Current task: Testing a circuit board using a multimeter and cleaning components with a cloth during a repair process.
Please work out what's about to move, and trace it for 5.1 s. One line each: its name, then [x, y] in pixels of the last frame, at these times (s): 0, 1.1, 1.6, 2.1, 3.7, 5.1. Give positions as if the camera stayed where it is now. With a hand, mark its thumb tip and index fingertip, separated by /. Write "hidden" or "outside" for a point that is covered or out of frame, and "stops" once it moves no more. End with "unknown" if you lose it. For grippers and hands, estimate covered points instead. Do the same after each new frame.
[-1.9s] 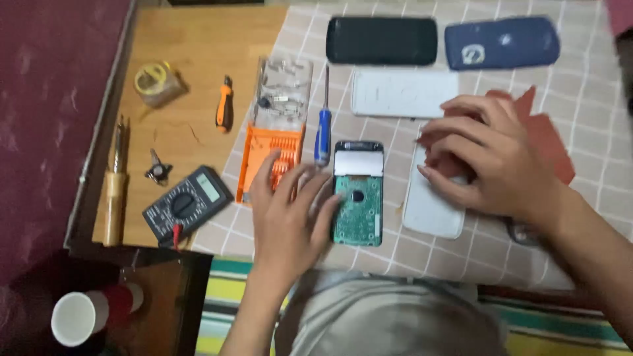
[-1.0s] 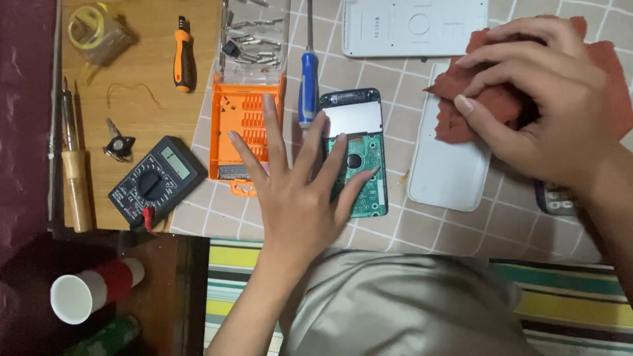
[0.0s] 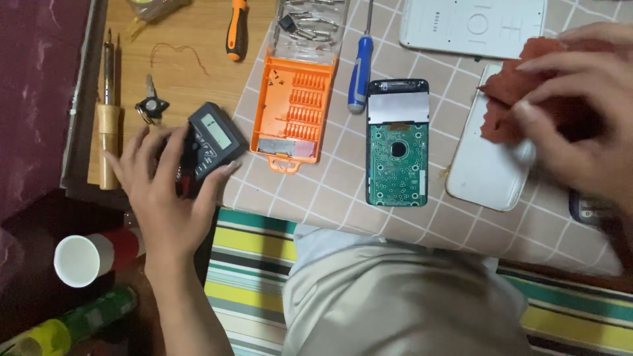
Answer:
black digital multimeter: [203, 146] [569, 305] [536, 251] [491, 178] [326, 177] [328, 164]
black test probe with lead: hidden [458, 296] [335, 259] hidden [207, 161] [365, 178]
red test lead: hidden [472, 329] [440, 259] hidden [54, 110] [491, 39]
rust-red cloth: [549, 94] [579, 96] stops
left hand: [228, 164]/[189, 132] [430, 283]/[455, 259] [347, 265]/[316, 277] unknown
right hand: [525, 103]/[531, 99] [571, 153]/[539, 129] [513, 112]/[494, 93] [481, 219]/[483, 182] [315, 221]/[334, 148] [480, 103]/[459, 126]

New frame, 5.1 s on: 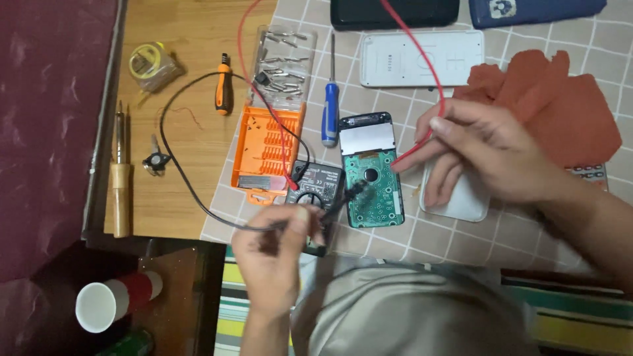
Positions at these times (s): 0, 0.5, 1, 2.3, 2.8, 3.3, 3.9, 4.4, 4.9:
black digital multimeter: [315, 198] [315, 198] [315, 198] [315, 198] [315, 198] [315, 198] [315, 198] [315, 198] [296, 217]
black test probe with lead: [341, 203] [411, 227] [412, 213] [353, 202] [372, 183] [372, 180] [381, 190] [284, 226] [288, 268]
red test lead: [431, 74] [399, 98] [422, 77] [425, 57] [428, 62] [417, 65] [421, 64] [445, 86] [479, 38]
left hand: [308, 217]/[314, 217] [393, 260]/[395, 252] [352, 276]/[338, 268] [357, 213]/[347, 188] [376, 185]/[371, 175] [376, 182]/[372, 171] [387, 192]/[378, 181] [349, 240]/[276, 223] [318, 247]/[267, 278]
right hand: [433, 127]/[420, 148] [405, 202]/[420, 172] [407, 195]/[441, 160] [415, 154]/[422, 154] [408, 163]/[407, 157] [402, 164]/[400, 158] [402, 165]/[400, 157] [415, 158]/[417, 155] [462, 79]/[423, 106]

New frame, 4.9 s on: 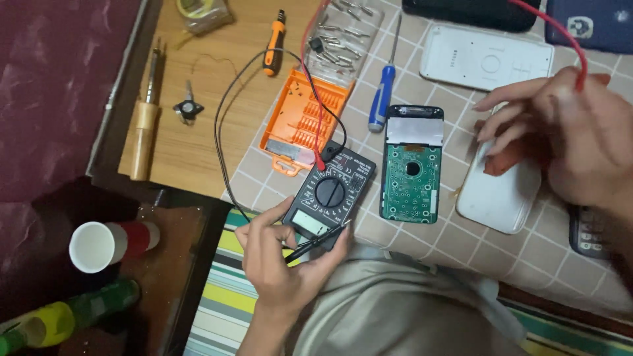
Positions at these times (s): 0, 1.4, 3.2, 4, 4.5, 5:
black digital multimeter: [331, 194] [395, 341] [357, 165] stops
black test probe with lead: [315, 243] [473, 286] [293, 220] [382, 216] [402, 211] [386, 203]
red test lead: [574, 44] [483, 288] [532, 281] [602, 181] [602, 181] [592, 186]
left hand: [347, 228]/[293, 249] [370, 320]/[456, 259] [289, 221]/[284, 213] [394, 216]/[387, 209] [412, 209]/[400, 207] [399, 199]/[391, 187]
right hand: [549, 83]/[482, 107] [461, 321]/[469, 329] [519, 156]/[495, 160] [527, 151]/[489, 160] [627, 102]/outside [533, 86]/[545, 78]

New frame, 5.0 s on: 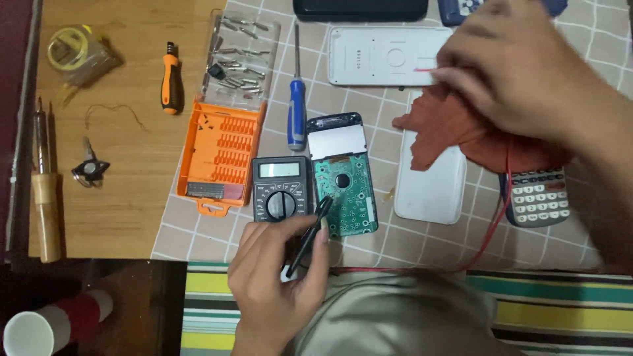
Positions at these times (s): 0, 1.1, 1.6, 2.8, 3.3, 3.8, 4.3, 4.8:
black test probe with lead: [309, 236] [329, 213] stops
red test lead: [509, 168] [480, 231] [470, 235] hidden [462, 251] [467, 242] [463, 246] [465, 247]
left hand: [322, 229]/[310, 218] [339, 200]/[332, 192] stops
right hand: [438, 74]/[448, 64] [359, 189]/[359, 177] [359, 188]/[351, 180] [367, 185]/[352, 180] [364, 182]/[352, 178] stops

